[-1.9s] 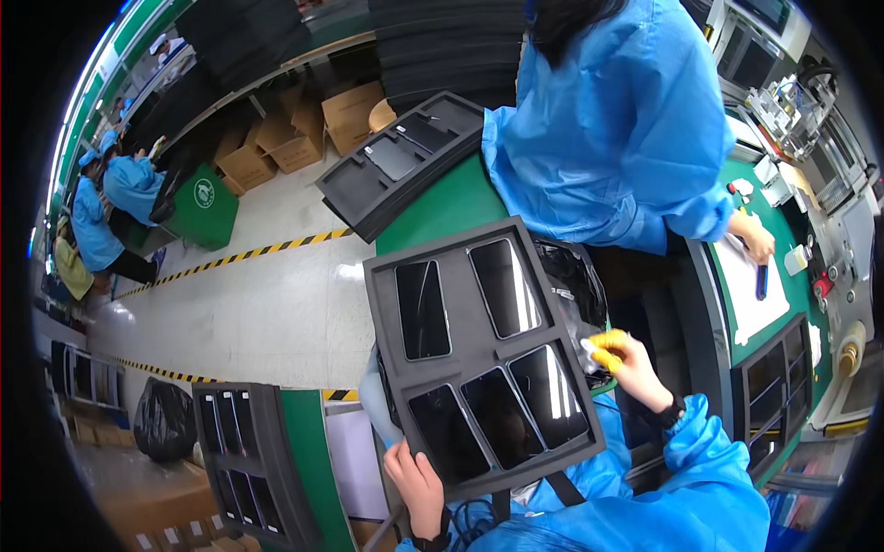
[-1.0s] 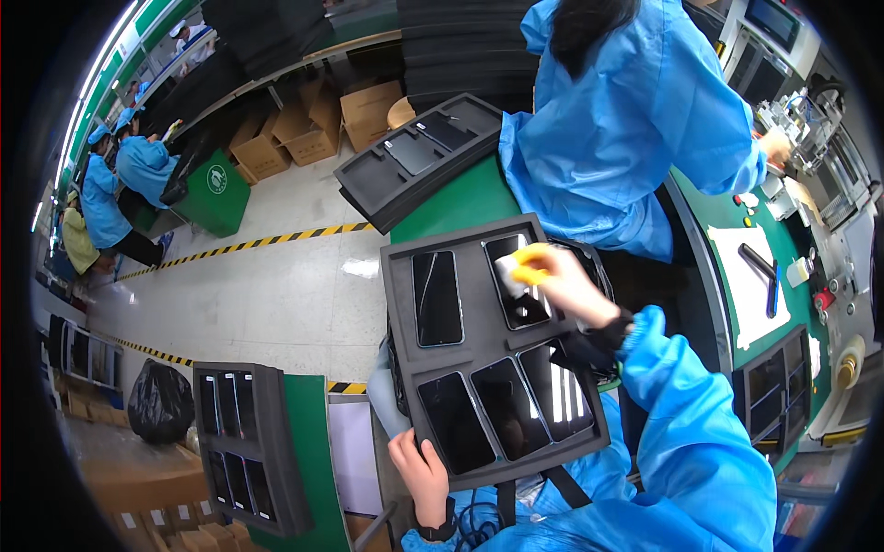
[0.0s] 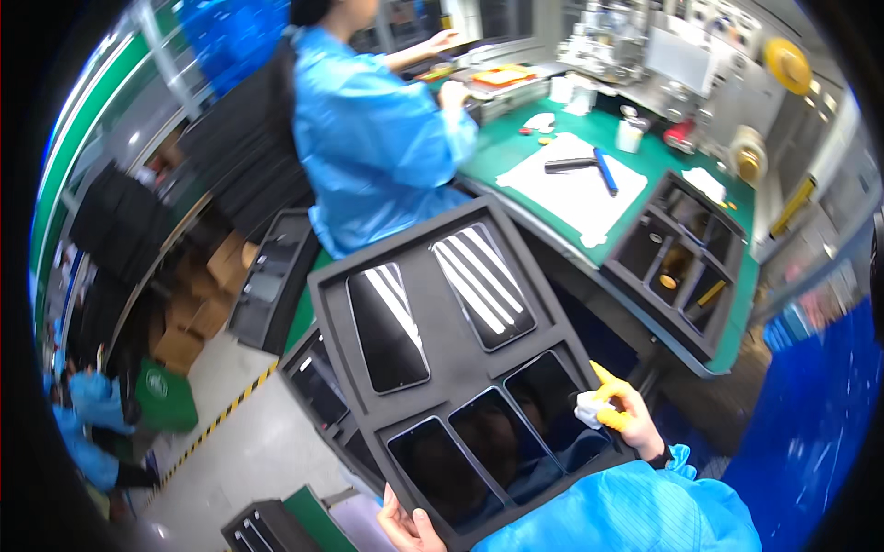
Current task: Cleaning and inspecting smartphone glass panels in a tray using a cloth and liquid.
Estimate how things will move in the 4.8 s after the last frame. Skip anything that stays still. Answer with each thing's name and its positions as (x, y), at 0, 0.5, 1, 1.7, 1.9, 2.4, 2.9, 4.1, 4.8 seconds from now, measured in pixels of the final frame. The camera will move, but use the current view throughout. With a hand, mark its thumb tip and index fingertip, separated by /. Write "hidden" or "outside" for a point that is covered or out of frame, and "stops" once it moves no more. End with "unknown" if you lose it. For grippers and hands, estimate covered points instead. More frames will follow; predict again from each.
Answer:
black foam tray of glass panels: (463, 373) (685, 248) (691, 236) (668, 239) stops
small white cleaning cloth: (591, 408) (723, 324) (719, 311) (524, 404) (515, 404) (525, 412) (523, 393) (548, 319) (616, 136)
left hand: (419, 506)/(390, 484) (598, 257)/(597, 235) (620, 238)/(621, 228) (511, 405)/(501, 382) (500, 409)/(484, 387) (526, 420)/(519, 399) (515, 390)/(512, 391) (542, 324)/(539, 317) (530, 331)/(526, 321)
right hand: (595, 416)/(595, 397) (725, 325)/(726, 320) (721, 313)/(725, 309) (543, 397)/(533, 381) (535, 387)/(518, 370) (545, 418)/(532, 401) (632, 117)/(636, 111) (615, 127)/(634, 115) (626, 135)/(621, 131)

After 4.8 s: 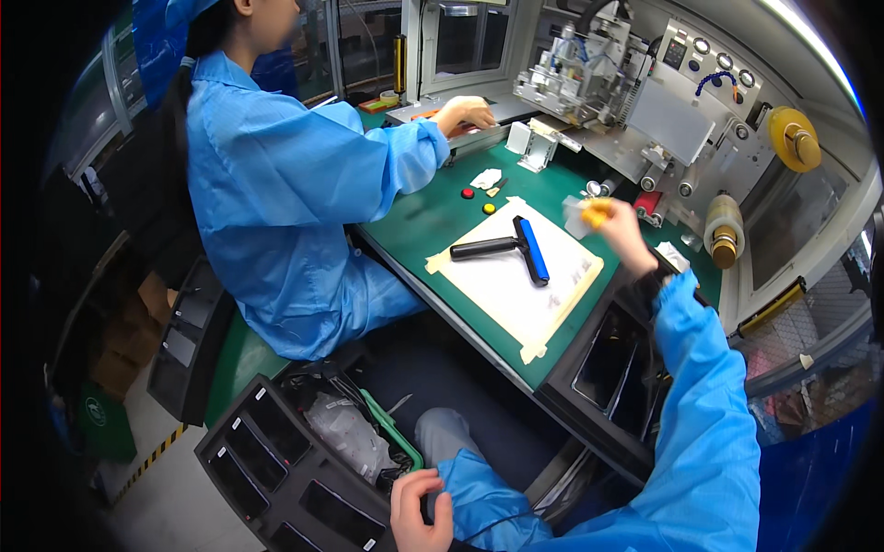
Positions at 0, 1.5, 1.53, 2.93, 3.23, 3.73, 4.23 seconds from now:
small white cleaning cloth: (575, 214) (431, 504) (419, 525) (331, 477) (331, 475) (356, 545) outside
clear protective film with label: (343, 516) (343, 516) (343, 516) (343, 516) (344, 516) (336, 538) outside
clear protective film with label: (293, 541) (293, 541) (293, 541) (293, 541) (293, 541) outside outside
left hand: (444, 493)/(440, 483) outside outside (292, 536)/(287, 529) (291, 539)/(287, 528) outside/(292, 551) outside
right hand: (587, 214)/(582, 208) (443, 498)/(429, 490) (431, 515)/(417, 507) (326, 484)/(324, 471) (330, 478)/(329, 470) outside/(351, 549) outside

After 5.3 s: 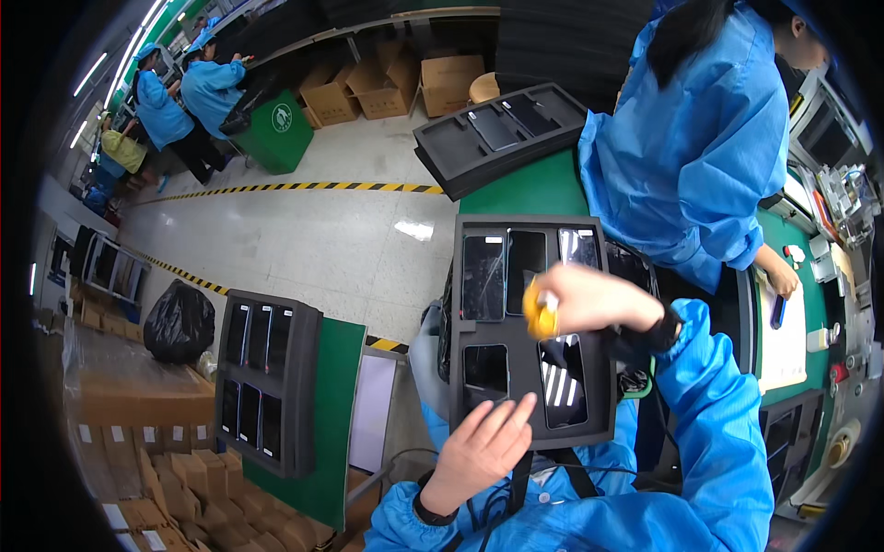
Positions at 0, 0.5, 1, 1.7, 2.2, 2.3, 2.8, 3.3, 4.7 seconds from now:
small white cleaning cloth: (547, 302) hidden hidden hidden hidden hidden hidden hidden (624, 449)
clear protective film with label: (482, 277) (482, 277) (482, 277) (486, 269) (478, 270) (512, 318) (560, 420) hidden hidden
clear protective film with label: (579, 253) (579, 253) (579, 253) (579, 253) (579, 253) (579, 253) (579, 253) (579, 260) (598, 448)
left hand: (518, 437)/(521, 432) (506, 456)/(522, 449) (502, 457)/(514, 445) (512, 454)/(522, 442) (489, 440)/(495, 431) (493, 438)/(499, 428) (538, 467)/(550, 460) (536, 465)/(543, 452) (572, 453)/(578, 425)
right hand: (539, 325)/(536, 310) (496, 320)/(487, 298) (494, 322)/(486, 310) (496, 306)/(484, 302) (528, 244)/(518, 241) (530, 291)/(520, 295) (543, 374)/(538, 361) (563, 309)/(573, 298) (600, 457)/(598, 440)

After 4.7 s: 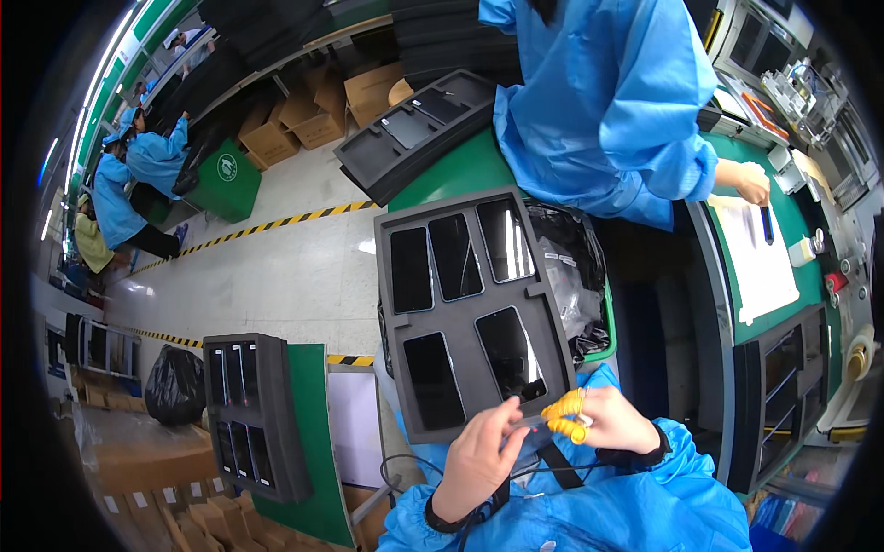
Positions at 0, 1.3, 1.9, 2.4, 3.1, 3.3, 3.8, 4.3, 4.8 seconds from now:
small white cleaning cloth: (583, 418) hidden (537, 410) (517, 433) (518, 434) (520, 428) (515, 398) (513, 409) (529, 363)
left hand: (521, 431)/(511, 400) (502, 447)/(483, 422) (533, 428)/(523, 408) (509, 441)/(503, 431) (502, 436)/(503, 423) (486, 434)/(483, 419) (453, 423)/(451, 417) stops
right hand: (558, 431)/(551, 413) (559, 258)/(568, 246) (541, 384)/(501, 379) (524, 425)/(507, 419) (525, 435)/(512, 425) (534, 438)/(521, 424) (544, 404)/(523, 400) (537, 409)/(537, 408) (558, 375)/(538, 366)

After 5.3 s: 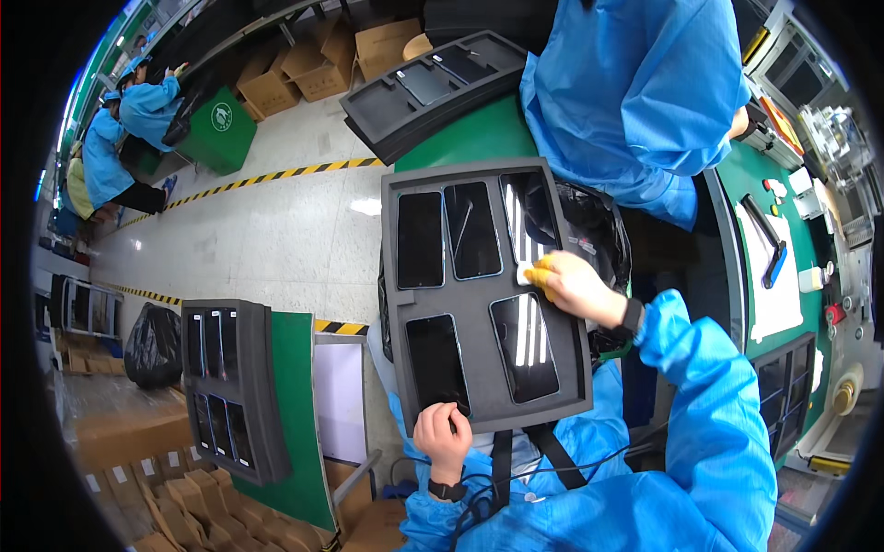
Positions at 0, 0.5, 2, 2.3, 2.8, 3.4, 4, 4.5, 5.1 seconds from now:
small white cleaning cloth: (525, 273) (520, 298) (505, 357) (523, 307) (555, 387) (506, 266) (451, 348) (448, 390) (446, 412)
right hand: (547, 289)/(531, 277) (539, 310)/(523, 299) (529, 373)/(509, 361) (538, 327)/(527, 313) (583, 394)/(565, 388) (520, 280)/(510, 271) (473, 359)/(464, 352) (477, 400)/(469, 393) (472, 416)/(464, 410)

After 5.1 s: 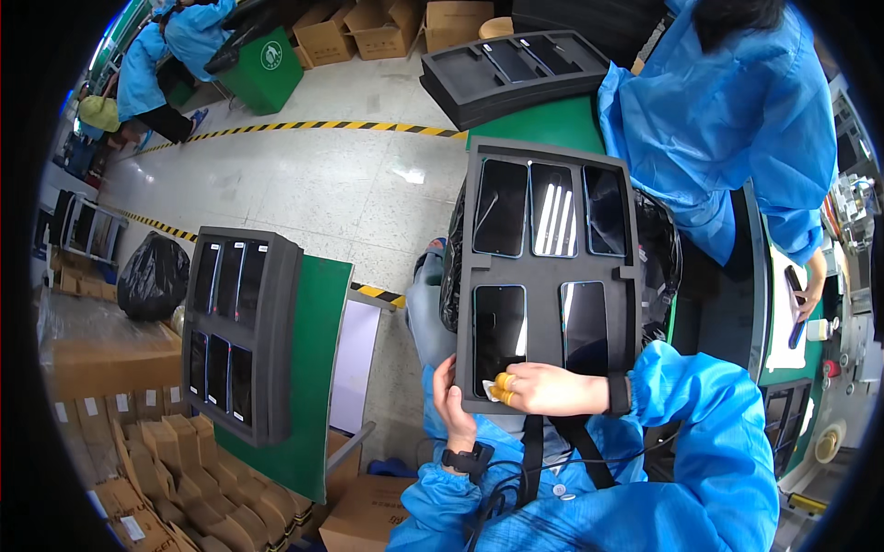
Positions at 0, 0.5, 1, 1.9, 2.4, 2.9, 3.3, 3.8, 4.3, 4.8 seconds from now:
small white cleaning cloth: (492, 391) (484, 373) (483, 279) (523, 390) (503, 388) (481, 344) (528, 390) (471, 384) (529, 357) (509, 379)
right hand: (518, 397)/(511, 391) (509, 383)/(500, 373) (498, 292)/(487, 281) (558, 400)/(554, 392) (532, 397)/(525, 387) (506, 363)/(488, 351) (554, 395)/(541, 390) (499, 394)/(486, 387) (561, 362)/(545, 357) (533, 385)/(520, 376)

